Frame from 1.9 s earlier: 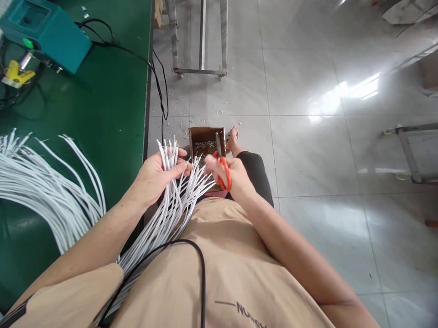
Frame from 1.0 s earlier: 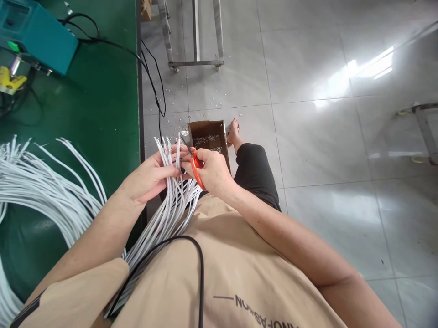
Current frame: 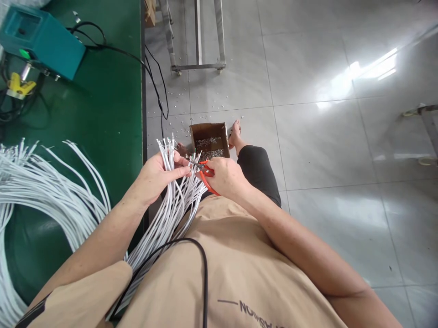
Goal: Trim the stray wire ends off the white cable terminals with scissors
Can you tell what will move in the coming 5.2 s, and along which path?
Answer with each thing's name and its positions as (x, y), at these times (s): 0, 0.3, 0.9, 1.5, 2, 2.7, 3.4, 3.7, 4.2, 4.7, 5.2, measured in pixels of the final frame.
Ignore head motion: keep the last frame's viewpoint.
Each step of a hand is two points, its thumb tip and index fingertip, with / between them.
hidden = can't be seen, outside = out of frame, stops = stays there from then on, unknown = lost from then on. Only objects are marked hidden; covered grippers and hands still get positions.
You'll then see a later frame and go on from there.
orange-handled scissors: (203, 172) (205, 171) (205, 171) (203, 173) (211, 157) (216, 162) (206, 169) (211, 171) (206, 169) (214, 155) (205, 146)
left hand: (191, 169)/(180, 160) (192, 170)/(180, 161) (193, 171)/(182, 162) (192, 168)/(179, 167) (193, 167)/(179, 169) (193, 165)/(180, 166) (192, 164)/(193, 156) (190, 164)/(191, 156) (191, 165)/(194, 154) (193, 167)/(191, 153) (194, 164)/(197, 156)
right hand: (200, 172)/(210, 179) (205, 172)/(213, 176) (203, 174)/(213, 177) (203, 175)/(211, 179) (201, 163)/(192, 161) (201, 162)/(205, 168) (210, 167)/(214, 172) (203, 170)/(214, 178) (209, 165)/(213, 170) (196, 156)/(201, 164) (189, 144)/(192, 150)

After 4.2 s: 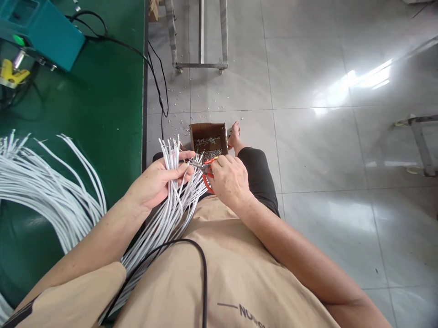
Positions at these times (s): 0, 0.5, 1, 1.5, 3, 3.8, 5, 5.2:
orange-handled scissors: (206, 169) (215, 157) (207, 147) (209, 151) (201, 168) (206, 158) (202, 155) (211, 154)
left hand: (192, 166)/(195, 155) (194, 167)/(192, 153) (195, 165)/(197, 157) (191, 161)/(182, 159) (185, 160)/(175, 163) (191, 166)/(180, 164) (194, 169)/(193, 155) (192, 164)/(187, 158)
right hand: (209, 166)/(212, 171) (197, 157)/(201, 165) (191, 144)/(193, 150) (188, 147)/(193, 160) (201, 167)/(206, 172) (193, 159)/(190, 160) (187, 153)/(187, 157) (192, 152)/(192, 160)

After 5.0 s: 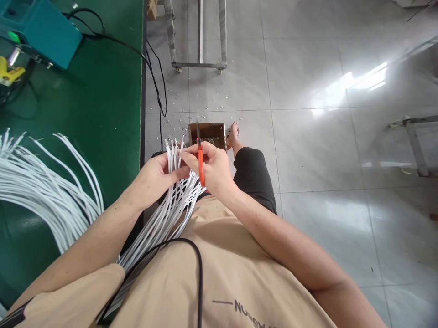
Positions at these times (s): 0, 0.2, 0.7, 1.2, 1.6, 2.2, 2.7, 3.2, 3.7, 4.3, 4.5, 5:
orange-handled scissors: (200, 155) (209, 153) (205, 163) (198, 168) (198, 168) (206, 168) (211, 158) (205, 163) (207, 157) (206, 157) (205, 158) (240, 146)
left hand: (192, 168)/(192, 155) (190, 163)/(185, 157) (189, 164)/(178, 156) (188, 164)/(176, 159) (186, 165)/(177, 158) (187, 162)/(174, 161) (191, 166)/(178, 164) (191, 164)/(174, 160) (191, 167)/(176, 164) (188, 162)/(171, 159) (189, 164)/(173, 160) (185, 166)/(181, 163)
right hand: (185, 153)/(185, 156) (190, 152)/(190, 160) (196, 162)/(200, 169) (195, 169)/(204, 176) (195, 169)/(204, 176) (195, 167)/(204, 171) (193, 160)/(195, 162) (194, 160)/(192, 163) (193, 159)/(192, 161) (190, 152)/(188, 155) (195, 152)/(191, 154) (235, 143)/(229, 145)

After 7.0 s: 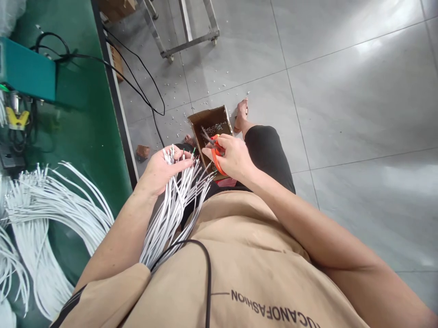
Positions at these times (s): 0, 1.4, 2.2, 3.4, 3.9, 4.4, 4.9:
orange-handled scissors: (215, 149) (211, 146) (224, 148) (216, 160) (227, 147) (213, 150) (205, 155)
bundle of white cables: (169, 207) (170, 212) (177, 218) (173, 210) (173, 210) (173, 213) (169, 220)
left hand: (193, 162)/(176, 160) (177, 161)/(169, 158) (195, 176)/(178, 175) (195, 165)/(191, 156) (192, 166)/(190, 158) (196, 169)/(187, 154) (194, 170)/(185, 157)
right hand: (204, 149)/(211, 154) (199, 143)/(201, 150) (207, 147)/(209, 157) (205, 162)/(210, 167) (213, 146)/(211, 151) (191, 157)/(194, 158) (186, 165)/(188, 166)

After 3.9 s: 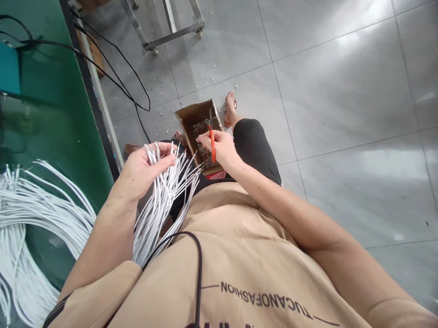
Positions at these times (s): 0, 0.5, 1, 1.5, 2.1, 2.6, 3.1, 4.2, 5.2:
orange-handled scissors: (212, 138) (196, 139) (188, 144) (195, 162) (192, 162) (193, 164) (197, 149) (197, 155) (190, 160)
bundle of white cables: (159, 202) (158, 204) (153, 211) (151, 209) (151, 211) (151, 211) (149, 211) (150, 210) (146, 209)
left hand: (177, 157)/(175, 149) (180, 159)/(170, 145) (177, 160)/(168, 148) (175, 159)/(162, 152) (175, 160)/(161, 154) (174, 160)/(163, 156) (178, 162)/(165, 155) (175, 161)/(162, 152) (167, 164)/(150, 163)
right hand: (198, 137)/(198, 143) (173, 146)/(178, 148) (167, 154)/(171, 156) (186, 163)/(200, 167) (189, 165)/(201, 166) (194, 166)/(202, 169) (177, 157)/(176, 155) (176, 155)/(184, 161) (177, 161)/(185, 167)

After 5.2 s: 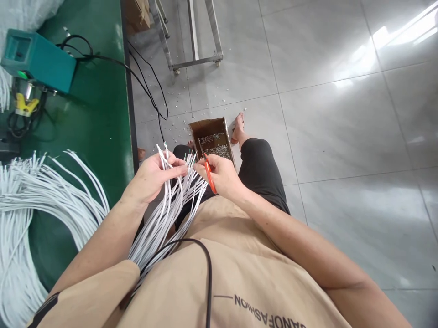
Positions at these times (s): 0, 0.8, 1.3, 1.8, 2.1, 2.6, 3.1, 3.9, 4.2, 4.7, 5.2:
orange-handled scissors: (207, 168) (206, 159) (208, 161) (205, 171) (201, 173) (205, 170) (201, 170) (199, 172) (202, 173) (211, 162) (209, 165)
left hand: (189, 169)/(173, 166) (189, 170)/(182, 159) (190, 171)/(191, 157) (189, 167)/(185, 158) (189, 166)/(185, 158) (187, 166)/(186, 156) (188, 168)/(178, 160) (188, 169)/(175, 164) stops
right hand: (196, 167)/(201, 174) (187, 164)/(188, 164) (191, 166)/(191, 166) (199, 170)/(203, 176) (199, 172)/(205, 177) (201, 169)/(210, 175) (195, 172)/(208, 177) (194, 173)/(206, 176) (195, 173)/(206, 179) (190, 163)/(192, 167) (190, 162)/(194, 173)

